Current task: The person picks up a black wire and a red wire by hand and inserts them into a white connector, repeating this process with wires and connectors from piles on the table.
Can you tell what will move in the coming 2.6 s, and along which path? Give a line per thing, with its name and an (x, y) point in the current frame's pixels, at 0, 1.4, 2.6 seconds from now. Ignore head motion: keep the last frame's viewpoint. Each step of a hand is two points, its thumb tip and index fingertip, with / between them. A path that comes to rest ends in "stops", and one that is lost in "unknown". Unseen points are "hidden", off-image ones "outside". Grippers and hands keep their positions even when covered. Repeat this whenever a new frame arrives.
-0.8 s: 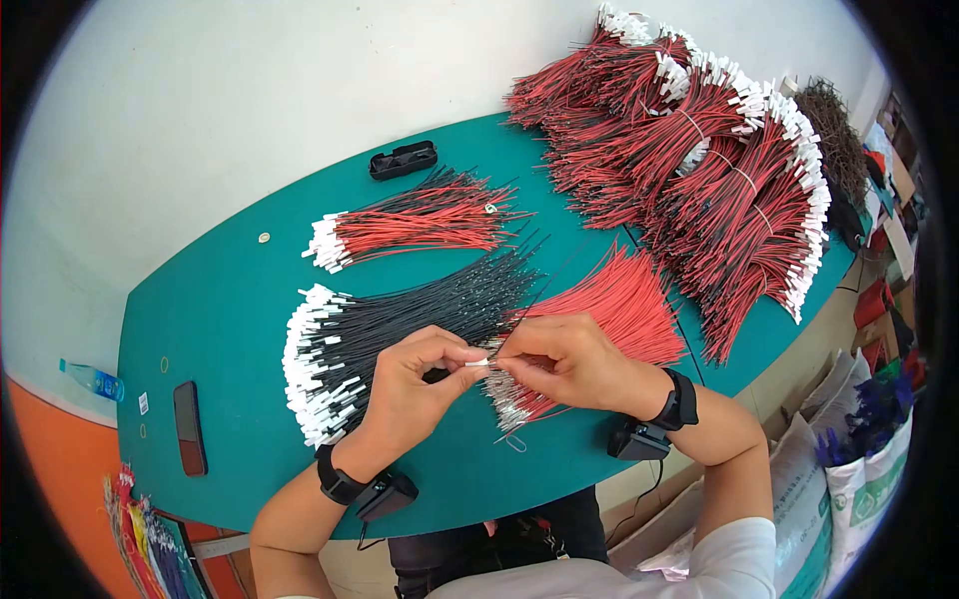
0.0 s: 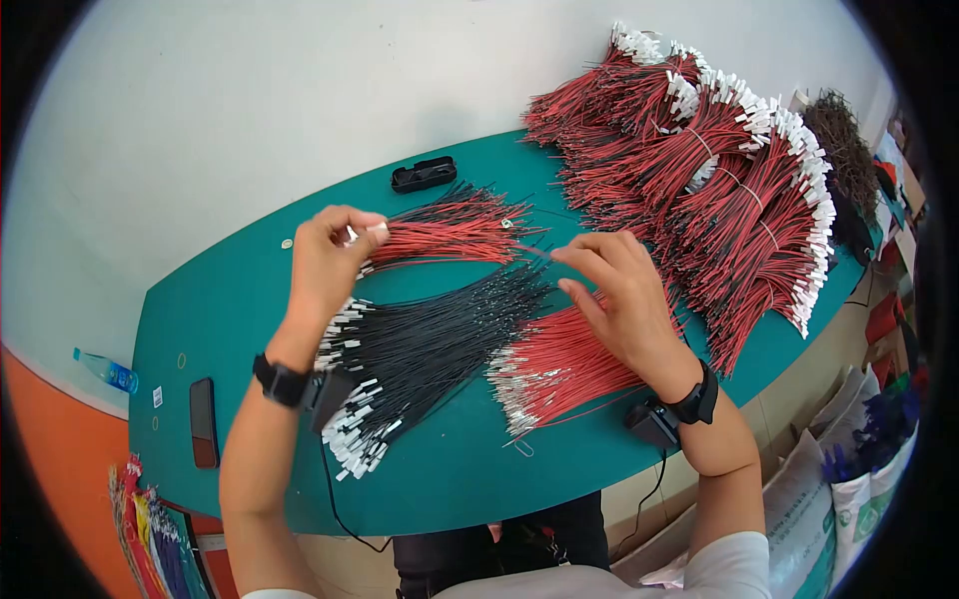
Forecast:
red wire with metal terminal: hidden (536, 336) (536, 358)
left hand: (382, 233)/(377, 227) (346, 397)/(339, 383) (392, 310)/(382, 308)
right hand: (567, 281)/(570, 273) (541, 358)/(540, 349) (540, 358)/(529, 354)

